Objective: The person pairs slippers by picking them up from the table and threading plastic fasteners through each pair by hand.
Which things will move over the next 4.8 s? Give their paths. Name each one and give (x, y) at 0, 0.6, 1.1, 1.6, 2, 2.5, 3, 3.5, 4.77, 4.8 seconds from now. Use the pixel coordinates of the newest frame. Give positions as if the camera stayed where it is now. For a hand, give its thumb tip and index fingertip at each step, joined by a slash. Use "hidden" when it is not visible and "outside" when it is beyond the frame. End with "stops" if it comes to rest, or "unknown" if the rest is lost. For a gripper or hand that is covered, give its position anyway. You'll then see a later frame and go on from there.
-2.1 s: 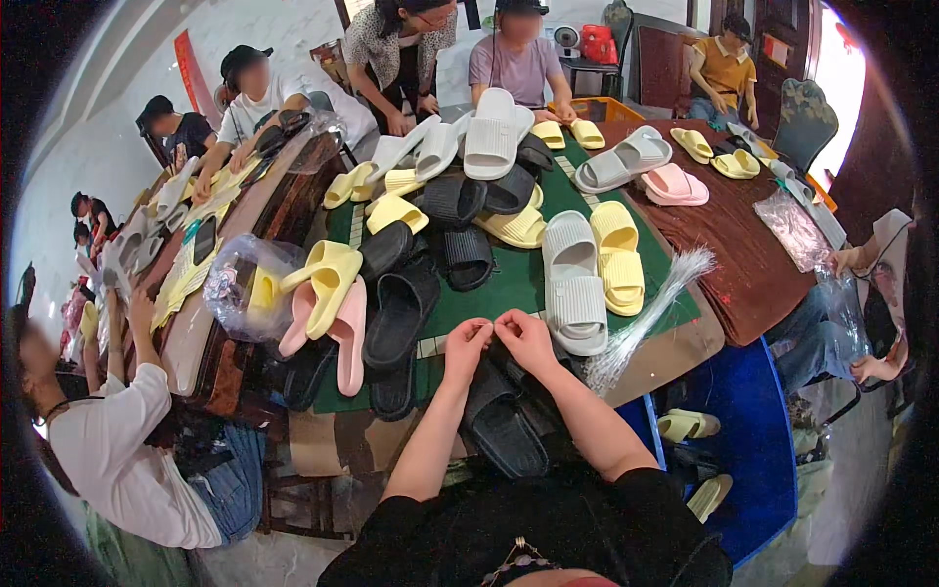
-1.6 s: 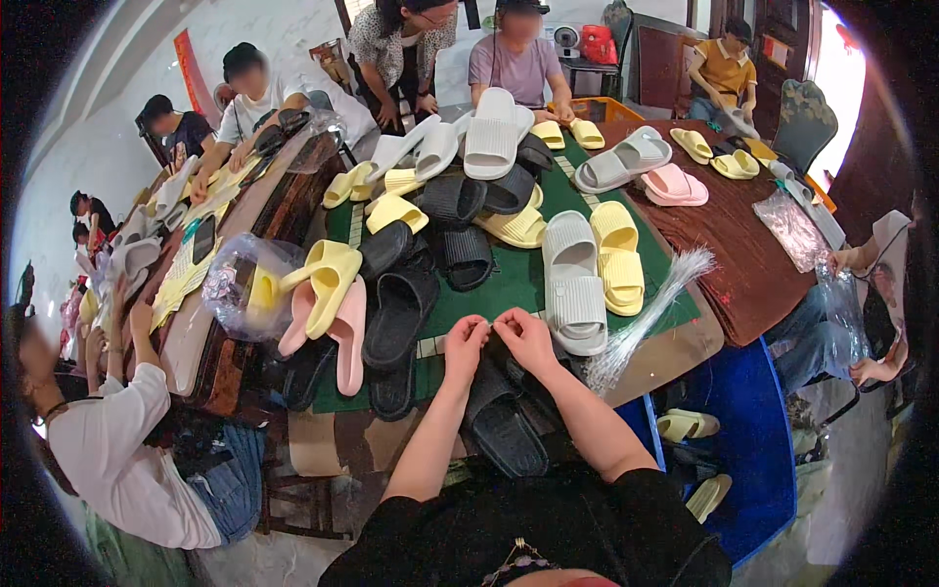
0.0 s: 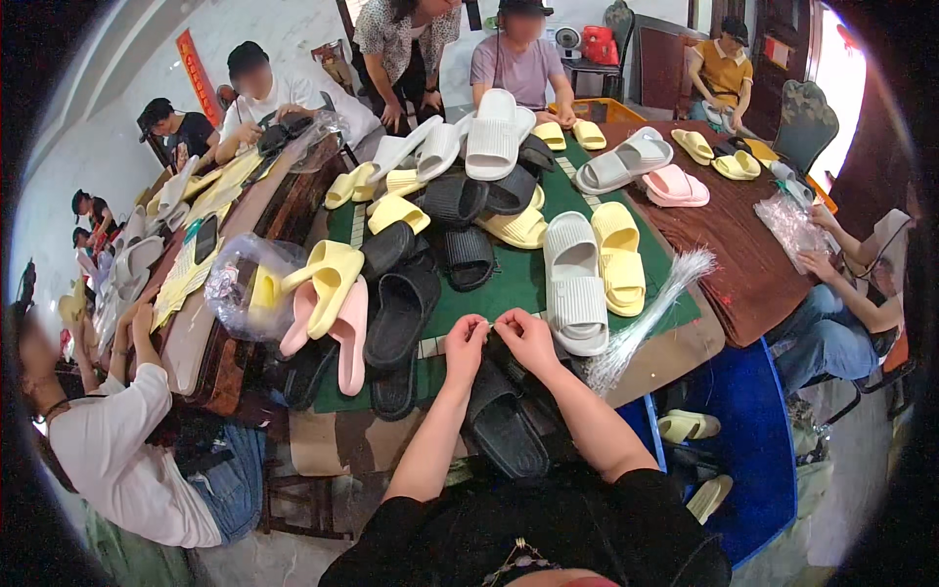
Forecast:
black slipper: (500, 421) (500, 421) (500, 421) (500, 421) (500, 421) (500, 421) (483, 401) (475, 393) (298, 320) (298, 320)
black slipper: (534, 401) (534, 401) (534, 401) (534, 401) (534, 401) (534, 401) (534, 401) (518, 412) (345, 317) (344, 317)
left hand: (483, 321)/(484, 319) (484, 322)/(484, 320) (481, 320)/(483, 321) (483, 321)/(485, 321) (481, 319)/(484, 320) (487, 332)/(478, 321) (530, 408)/(496, 371) (506, 388)/(493, 360) (320, 305)/(322, 274) (320, 306)/(322, 273)
right hand: (499, 325)/(502, 323) (498, 325)/(501, 323) (499, 325)/(503, 324) (499, 328)/(502, 326) (497, 324)/(501, 322) (504, 321)/(506, 321) (509, 308)/(509, 311) (499, 347)/(499, 344) (769, 586)/outside outside

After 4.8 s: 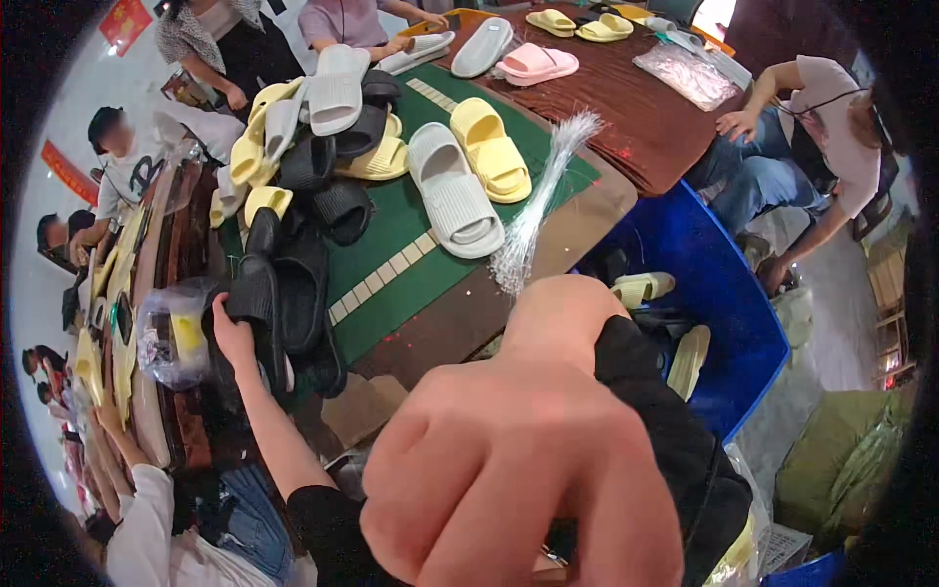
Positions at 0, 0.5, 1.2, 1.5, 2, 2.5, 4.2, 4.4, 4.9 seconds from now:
large light gray slipper: (446, 175) (446, 175) (446, 175) (446, 175) (412, 221) (385, 311) stops
large light gray slipper: (465, 211) (465, 211) (465, 211) (465, 211) (434, 273) (444, 336) stops
nested pair of pink slippers: (537, 63) (537, 63) (537, 63) (537, 63) (537, 63) (537, 63) (538, 67) (538, 66) (466, 156)
left hand: (236, 323)/(224, 293) (223, 327)/(188, 314) (384, 299)/(370, 274) (380, 311)/(377, 297) (387, 311)/(357, 294) (386, 313)/(353, 287) (379, 333)/(351, 308) (381, 331)/(352, 305) (382, 319)/(356, 293)
right hand: (698, 569)/outside outside (499, 474)/(479, 483) (431, 262)/(420, 252) (430, 272)/(422, 235) (429, 295)/(419, 265) (524, 77)/(525, 79) (534, 77)/(533, 83) (512, 175)/(514, 180)

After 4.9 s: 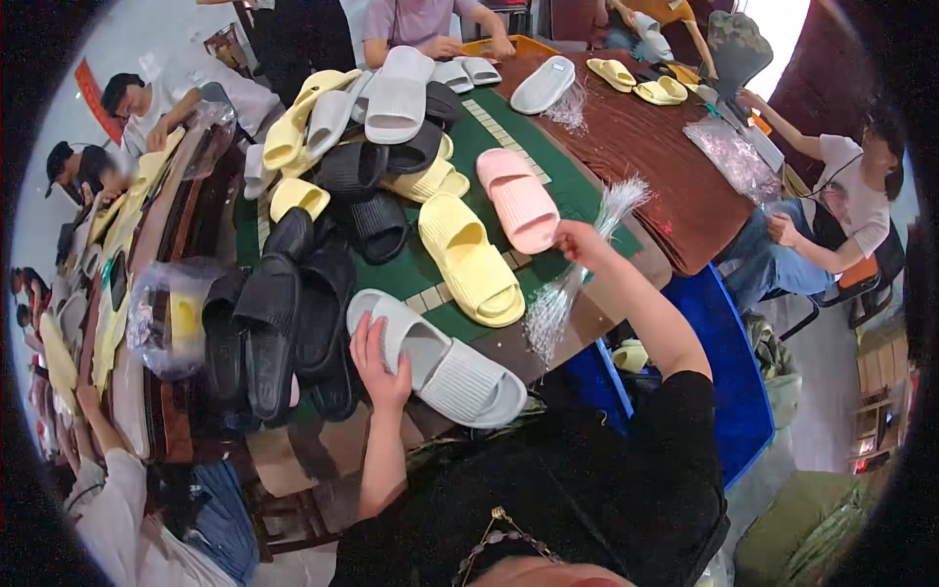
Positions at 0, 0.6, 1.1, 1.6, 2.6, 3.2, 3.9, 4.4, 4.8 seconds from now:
nested pair of small gray slippers: hidden (564, 139) (558, 138) (547, 161) (543, 183) stops
right hand: (557, 229)/(558, 234) (560, 204)/(570, 195) (595, 145)/(594, 165) (574, 178)/(572, 180) (576, 575)/(566, 539) outside/(529, 579) outside (489, 559)/outside (486, 549)/outside

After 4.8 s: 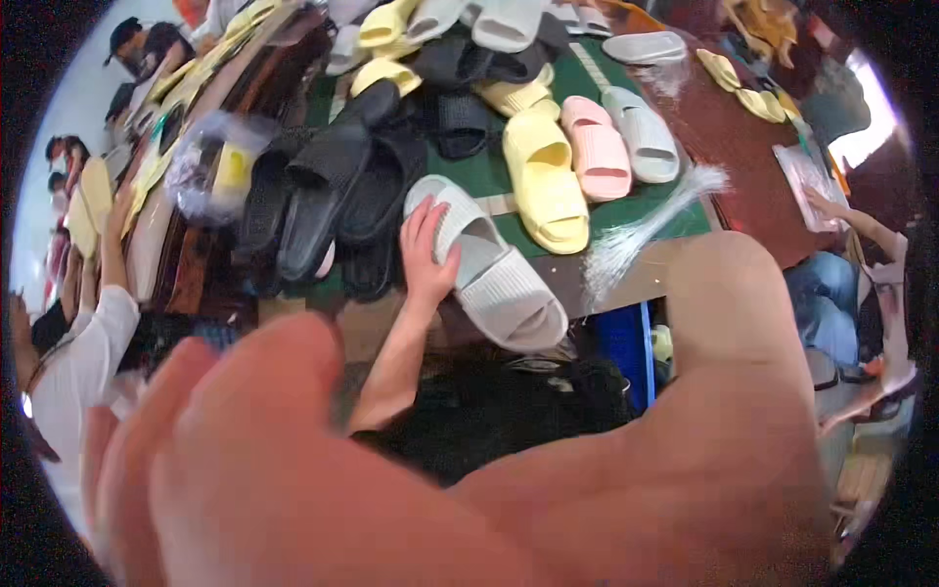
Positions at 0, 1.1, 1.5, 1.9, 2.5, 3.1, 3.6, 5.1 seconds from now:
large light gray slipper: (464, 238) (468, 239) (471, 235) (469, 240) (462, 295) (465, 297) (455, 298) (446, 303)
large light gray slipper: (509, 293) (515, 300) (516, 293) (556, 293) (591, 293) (517, 272) stops
left hand: (457, 245)/(445, 208) (467, 246)/(456, 210) (467, 241)/(456, 206) (454, 269)/(422, 227) (420, 267)/(427, 221) (472, 277)/(465, 235) (490, 267)/(497, 236) (589, 321)/(581, 316)
right hand: (563, 437)/(486, 473) (545, 367)/(560, 361) (555, 330)/(548, 338) (607, 332)/(609, 316) (612, 192)/(605, 183) (500, 175)/(500, 169) (612, 245)/(612, 235) (600, 322)/(604, 313)

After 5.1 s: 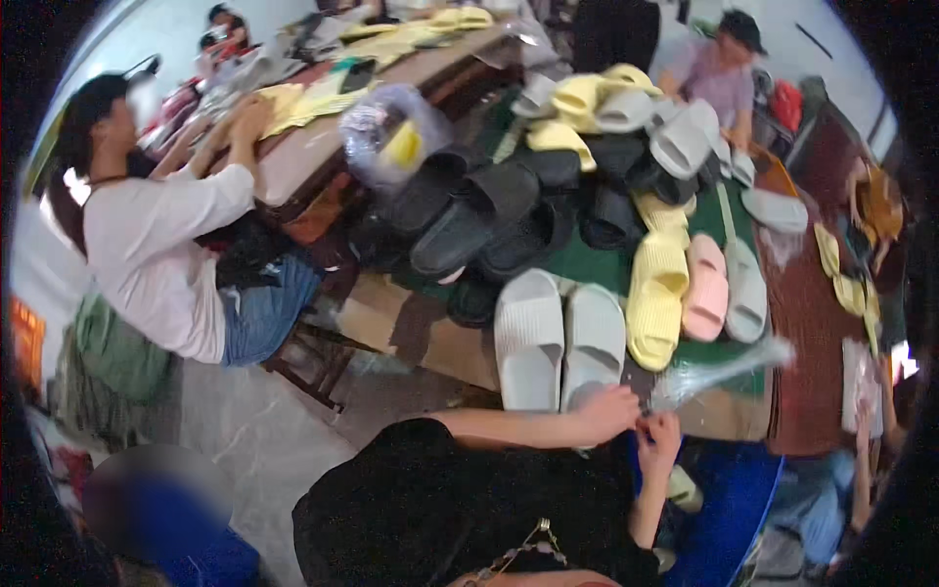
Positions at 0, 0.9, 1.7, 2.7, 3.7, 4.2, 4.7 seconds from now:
large light gray slipper: (530, 348) (530, 348) (530, 348) (534, 356) (535, 369) stops
thin plastic fastener: (643, 415) hidden (568, 368) (541, 353) (545, 340) (550, 304) (554, 306)
left hand: (631, 425)/(626, 417) (450, 307)/(462, 313) (554, 352)/(550, 346) (532, 309)/(524, 298) (546, 309)/(523, 314) (549, 301)/(544, 300) (554, 301)/(548, 297)
right hand: (638, 429)/(645, 422) (671, 390)/(674, 384) (585, 393)/(586, 388) (552, 390)/(548, 401) (543, 375)/(550, 387) (590, 389)/(587, 385) (683, 406)/(679, 412)

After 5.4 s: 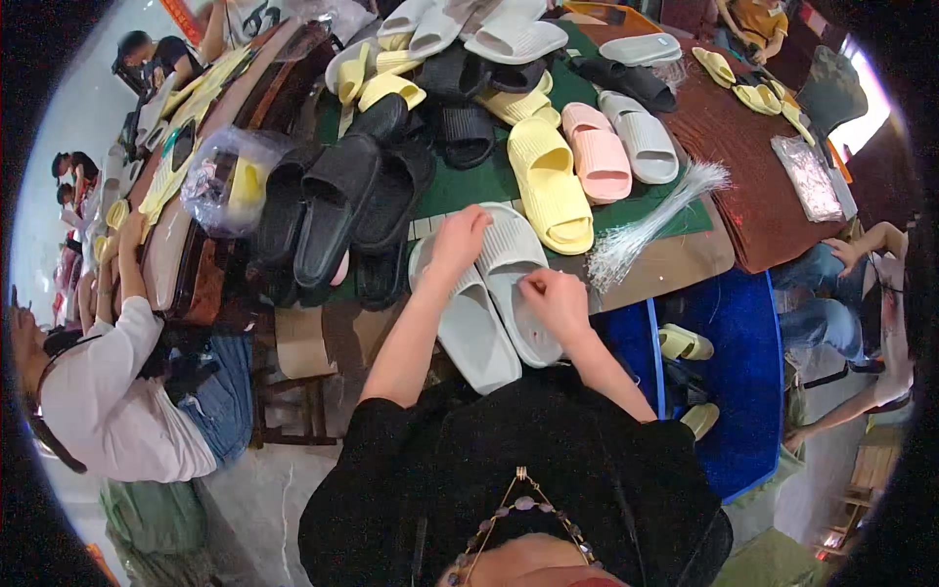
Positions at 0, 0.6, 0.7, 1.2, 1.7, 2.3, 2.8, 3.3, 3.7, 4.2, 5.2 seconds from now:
large light gray slipper: (521, 283) (534, 293) (532, 294) (531, 297) stops
thin plastic fastener: (499, 239) (507, 233) (508, 234) hidden hidden (501, 205) (476, 212) (478, 214) (478, 213) (478, 213) (480, 220)
left hand: (485, 216)/(485, 219) (502, 233)/(500, 239) (503, 234)/(501, 240) (490, 232)/(490, 231) (472, 224)/(473, 222) (494, 204)/(495, 202) (468, 206)/(472, 200) (466, 212)/(474, 208) (469, 213)/(476, 209) (472, 216)/(477, 208) (474, 225)/(472, 223)
right hand: (523, 285)/(530, 283) (510, 278)/(504, 275) (510, 276)/(502, 277) (497, 288)/(495, 281) (506, 305)/(508, 288) (500, 211)/(499, 204) (482, 219)/(482, 221) stops

